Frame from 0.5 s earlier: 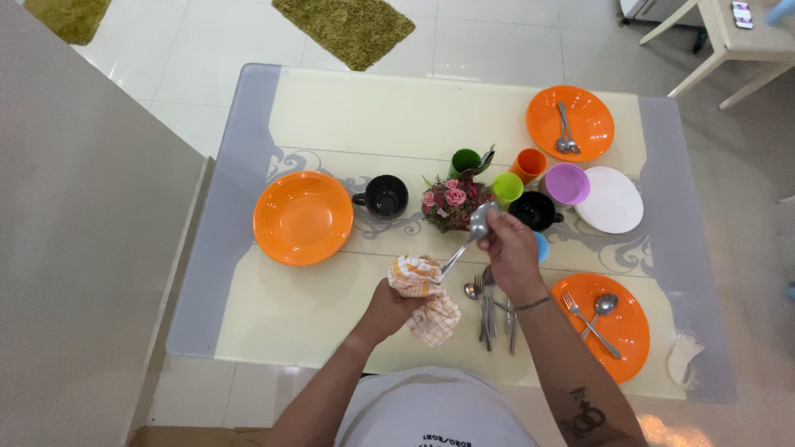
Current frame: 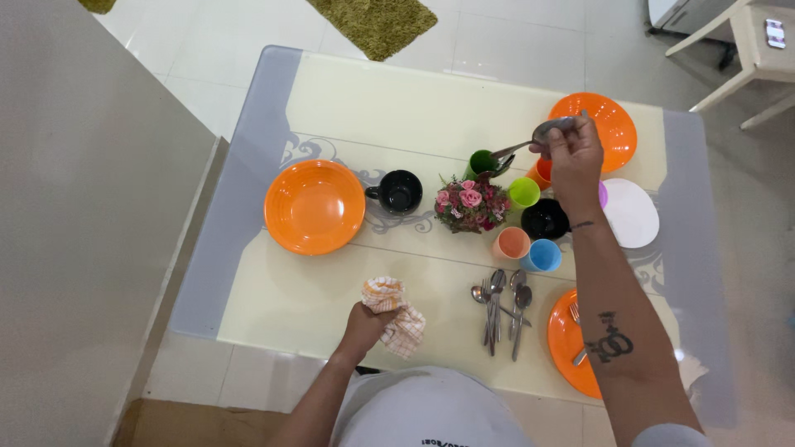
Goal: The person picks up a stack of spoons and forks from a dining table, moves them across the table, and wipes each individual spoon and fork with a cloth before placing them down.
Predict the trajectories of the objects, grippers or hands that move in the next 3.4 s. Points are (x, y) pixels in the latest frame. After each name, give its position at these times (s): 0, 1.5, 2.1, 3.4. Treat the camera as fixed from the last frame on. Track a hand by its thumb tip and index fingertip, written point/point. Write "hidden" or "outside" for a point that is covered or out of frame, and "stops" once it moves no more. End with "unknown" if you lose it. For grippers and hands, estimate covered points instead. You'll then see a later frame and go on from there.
metal spoon: (534, 139) (488, 176) (498, 173) (498, 173)
orange and white checked cloth: (394, 313) (384, 322) (378, 301) (389, 315)
left hand: (396, 311)/(398, 305) (387, 321)/(387, 317) (379, 300)/(388, 297) (281, 236)/(284, 244)
right hand: (556, 130)/(558, 125) (482, 180)/(488, 175) (456, 217)/(464, 191) (397, 339)/(397, 322)

